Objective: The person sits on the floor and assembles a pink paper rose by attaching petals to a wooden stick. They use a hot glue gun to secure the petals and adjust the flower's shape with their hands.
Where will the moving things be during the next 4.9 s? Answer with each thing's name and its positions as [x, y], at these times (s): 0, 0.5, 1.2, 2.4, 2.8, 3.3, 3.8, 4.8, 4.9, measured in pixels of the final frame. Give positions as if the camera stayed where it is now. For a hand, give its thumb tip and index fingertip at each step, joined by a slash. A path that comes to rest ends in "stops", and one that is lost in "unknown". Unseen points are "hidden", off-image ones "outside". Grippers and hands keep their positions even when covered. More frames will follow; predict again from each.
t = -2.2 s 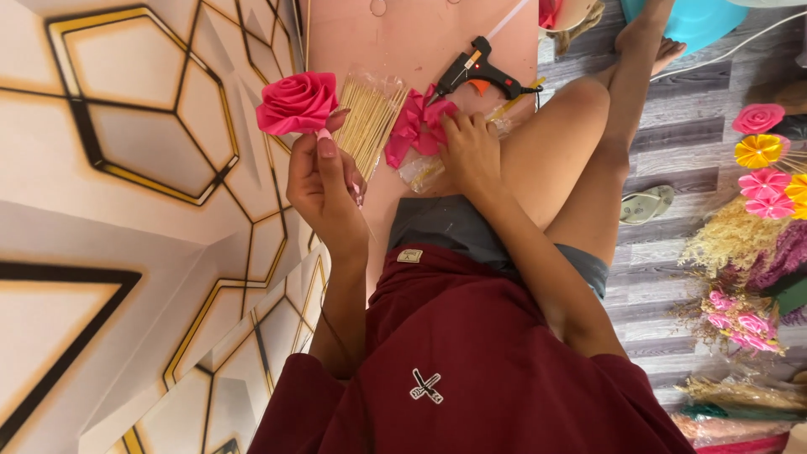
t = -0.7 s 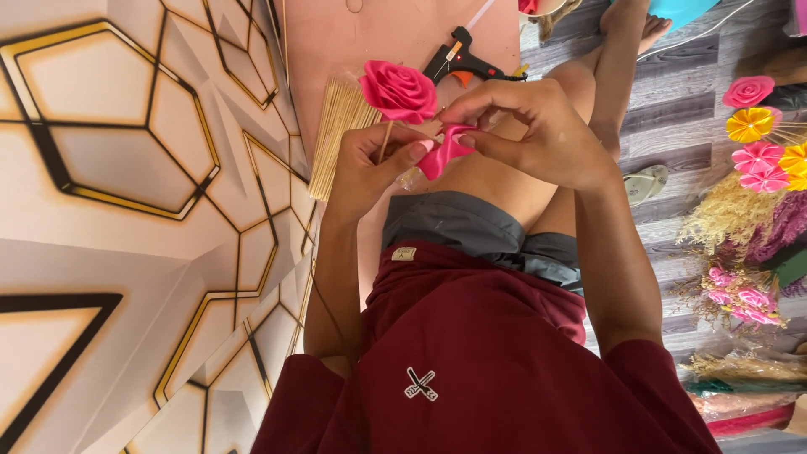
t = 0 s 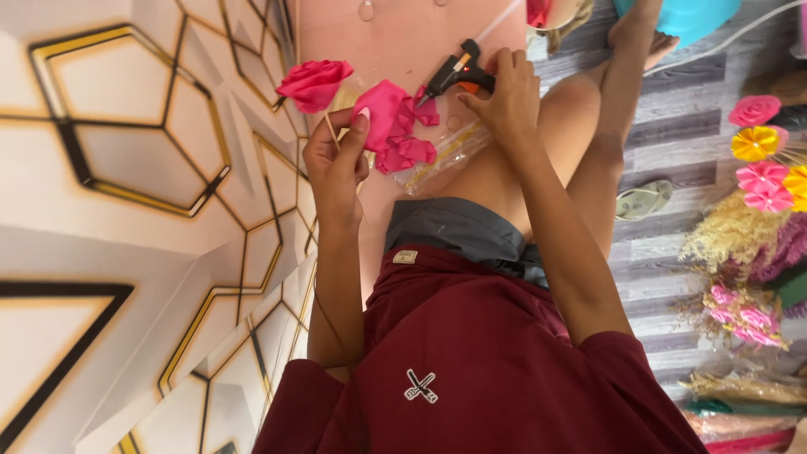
pink rose on a wooden stick: [314, 84] [327, 79] [354, 81] [330, 70] [332, 67] [329, 65] [323, 63] [340, 66] [343, 68]
black and orange hot glue gun: [459, 71] [492, 56] [485, 78] [478, 81] [477, 81] [480, 83] [492, 77] [533, 53] [533, 50]
folded pink petal: [380, 111] [391, 107] [431, 123] [403, 92] [406, 90] [405, 91] [406, 94] [422, 107] [424, 109]
left hand: [361, 124]/[361, 120] [368, 119]/[373, 114] [407, 122]/[415, 115] [385, 99]/[390, 94] [391, 100]/[392, 98] [390, 98]/[392, 96] [386, 100]/[391, 101] [405, 115]/[407, 106] [406, 116]/[409, 107]
right hand: [460, 96]/[490, 69] [493, 93]/[510, 62] [480, 111]/[488, 91] [477, 110]/[505, 81] [477, 110]/[507, 81] [482, 112]/[513, 80] [493, 105]/[524, 77] [535, 79]/[574, 55] [535, 78]/[574, 53]

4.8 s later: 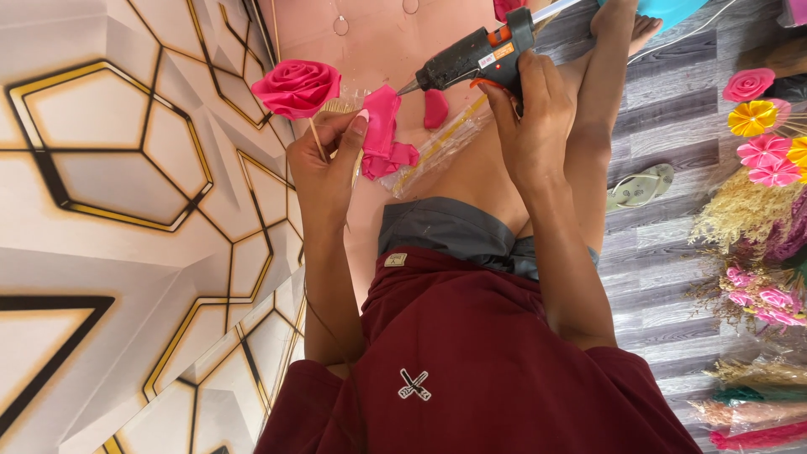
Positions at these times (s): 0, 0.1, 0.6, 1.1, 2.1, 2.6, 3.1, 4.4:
pink rose on a wooden stick: [296, 88] [299, 89] [290, 91] [297, 103] [408, 187] [408, 199] [381, 212] [371, 202]
black and orange hot glue gun: [479, 57] [479, 54] [482, 57] [430, 97] [443, 94] stops
folded pink petal: [380, 119] [381, 120] [376, 119] [380, 125] [430, 122] [514, 138] [506, 171] [493, 185]
left hand: [363, 127]/[365, 119] [364, 128]/[368, 119] [359, 127]/[359, 118] [360, 142]/[356, 127] [423, 165]/[411, 132] [441, 186]/[420, 160] [423, 155]/[433, 169] [420, 183]/[408, 203]
right hand: [484, 81]/[514, 55] [483, 80]/[514, 53] [484, 81]/[515, 56] [438, 116]/[447, 80] [447, 130]/[446, 126] [512, 147]/[519, 132] [507, 180]/[510, 155] [505, 185]/[512, 169]

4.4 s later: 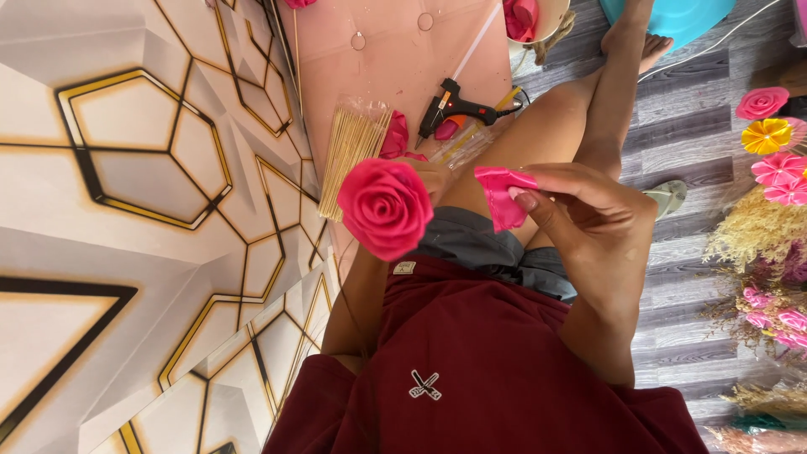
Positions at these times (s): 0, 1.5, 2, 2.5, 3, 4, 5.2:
pink rose on a wooden stick: [385, 208] [424, 240] [431, 239] [436, 239] [447, 241] [452, 244] [465, 241]
folded pink petal: [503, 194] [459, 202] [461, 201] [466, 203] [472, 205] [471, 205] [484, 204]
left hand: [433, 190]/[421, 210] [471, 178]/[439, 196] [472, 173]/[438, 193] [464, 172]/[443, 189] [475, 175]/[449, 186] [480, 181]/[450, 185] [484, 184]/[467, 176]
right hand: [516, 194]/[522, 178] [480, 237]/[490, 202] [491, 237]/[490, 199] [496, 236]/[498, 193] [496, 233]/[492, 200] [496, 233]/[492, 200] [495, 234]/[491, 192]

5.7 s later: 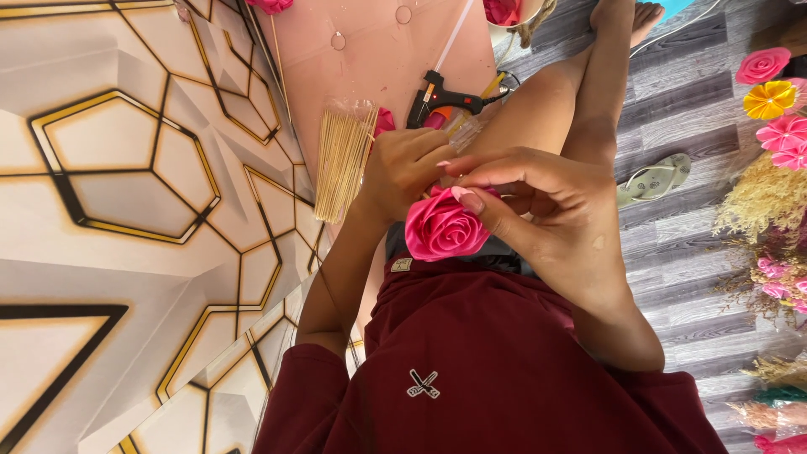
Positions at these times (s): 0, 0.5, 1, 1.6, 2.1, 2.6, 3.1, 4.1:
pink rose on a wooden stick: [445, 226] [426, 203] [444, 204] [458, 195] [484, 164] [499, 173] [503, 180] [475, 213]
left hand: [463, 175]/[447, 166] [473, 171]/[452, 165] [476, 164]/[465, 157] [497, 193]/[491, 182] [474, 207]/[483, 184] [480, 216]/[485, 195] [488, 216]/[490, 205] [482, 235]/[488, 230]
right hand: [463, 203]/[461, 185] [502, 195]/[484, 156] [446, 247]/[474, 224] [452, 220]/[470, 217] [485, 205]/[519, 176] [474, 220]/[498, 204] [482, 229]/[499, 215] [554, 252]/[576, 239]

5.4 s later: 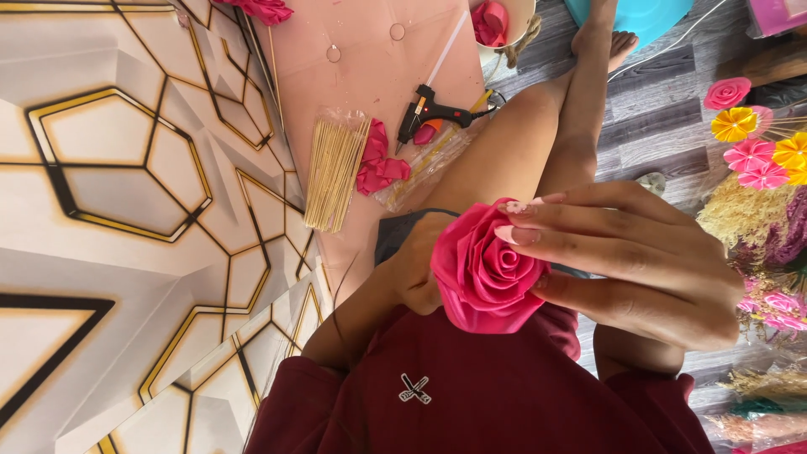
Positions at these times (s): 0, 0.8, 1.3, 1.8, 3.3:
pink rose on a wooden stick: [489, 266] [489, 257] [498, 265] [500, 254] [427, 159]
left hand: [468, 270]/[485, 264] [487, 261]/[483, 242] [495, 263]/[486, 247] [508, 254]/[485, 211] [438, 163]/[422, 139]
right hand: [511, 280]/[528, 273] [508, 278]/[511, 270] [517, 297]/[535, 284] [505, 283]/[558, 287] [446, 178]/[470, 195]

